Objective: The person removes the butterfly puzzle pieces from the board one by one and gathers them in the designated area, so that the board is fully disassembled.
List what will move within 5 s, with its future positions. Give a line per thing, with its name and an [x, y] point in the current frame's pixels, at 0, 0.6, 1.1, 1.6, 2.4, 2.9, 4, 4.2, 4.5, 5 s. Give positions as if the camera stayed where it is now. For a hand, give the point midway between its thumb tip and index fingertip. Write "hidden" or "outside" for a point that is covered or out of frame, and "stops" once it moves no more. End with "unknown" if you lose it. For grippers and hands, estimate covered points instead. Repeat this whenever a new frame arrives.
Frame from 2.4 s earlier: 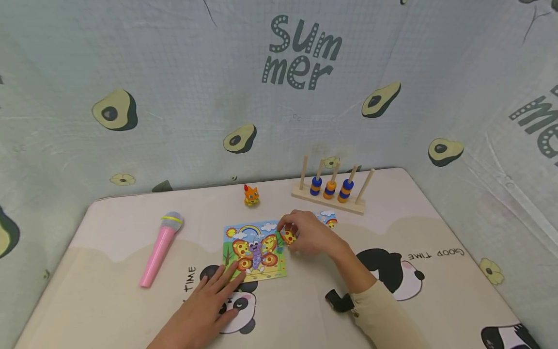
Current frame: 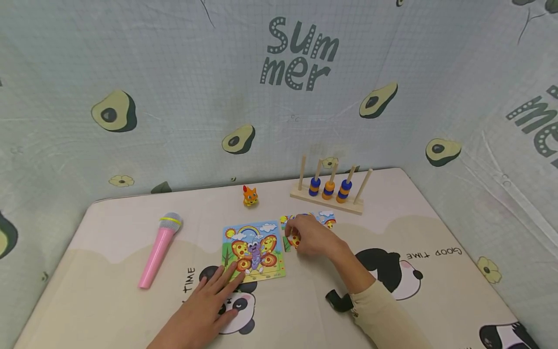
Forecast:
right hand: [292, 243] [291, 242] [268, 246] [249, 246] [248, 248] [247, 250] [245, 251] [245, 251] [243, 252] [248, 250]

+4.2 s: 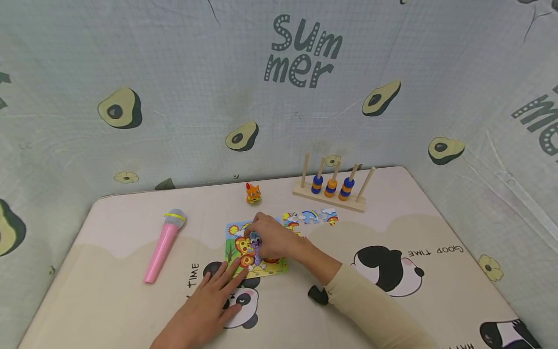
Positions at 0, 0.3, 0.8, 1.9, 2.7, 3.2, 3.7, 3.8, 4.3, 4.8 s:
purple butterfly face puzzle piece: [255, 241] [256, 241] [260, 238] [285, 239] [306, 236] [315, 236] stops
right hand: [248, 247] [246, 248] [251, 247] [277, 244] [301, 239] [310, 238] [310, 239] [310, 238] [310, 238] [304, 236]

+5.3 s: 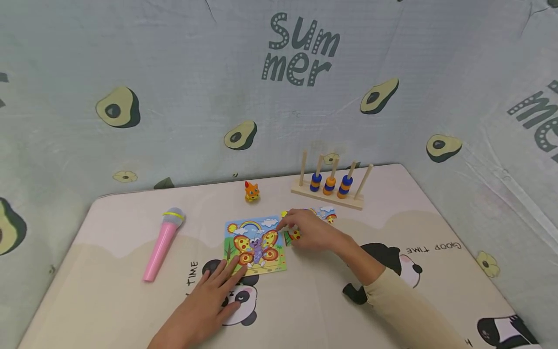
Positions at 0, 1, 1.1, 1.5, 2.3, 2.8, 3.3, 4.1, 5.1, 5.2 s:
yellow spotted wing puzzle piece: [272, 238] [271, 239] [271, 239] [271, 240] [270, 238] [269, 238] [273, 238] [295, 235] [319, 230] [321, 230]
right hand: [281, 236] [264, 243] [263, 243] [263, 245] [262, 245] [261, 244] [268, 243] [289, 240] [312, 235] [314, 234]

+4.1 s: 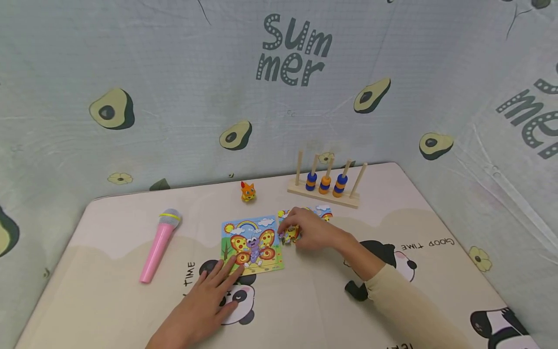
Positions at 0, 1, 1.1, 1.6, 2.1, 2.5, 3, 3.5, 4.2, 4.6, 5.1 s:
yellow spotted wing puzzle piece: [291, 234] [314, 228] [316, 228] [327, 228] stops
right hand: [286, 239] [308, 233] [310, 232] [320, 232] [326, 233] [327, 233] [326, 232] [326, 232] [311, 232] [284, 239] [250, 251]

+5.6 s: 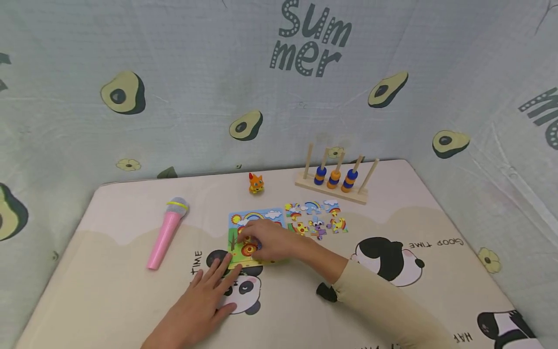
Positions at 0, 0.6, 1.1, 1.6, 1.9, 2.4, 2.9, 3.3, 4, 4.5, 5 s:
green corner puzzle piece with orange wing: [242, 253] [243, 253] [243, 253] [242, 252] [242, 253] [242, 253] [242, 253] [242, 253] [243, 252] [258, 250] [279, 249]
right hand: [241, 250] [238, 254] [239, 253] [239, 253] [239, 253] [240, 253] [238, 253] [239, 254] [238, 256] [256, 252] [276, 251]

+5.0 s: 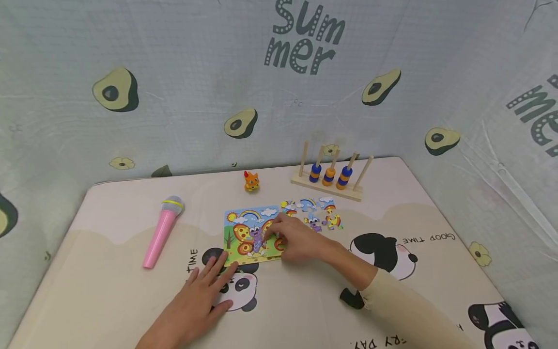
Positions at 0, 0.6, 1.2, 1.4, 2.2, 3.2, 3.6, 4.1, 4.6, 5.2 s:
green corner puzzle piece with orange wing: [275, 246] [293, 248] [297, 249] [297, 249] [296, 250] hidden hidden hidden hidden hidden
right hand: [272, 248] [292, 250] [294, 252] [294, 251] [293, 249] [252, 248] [247, 250] stops

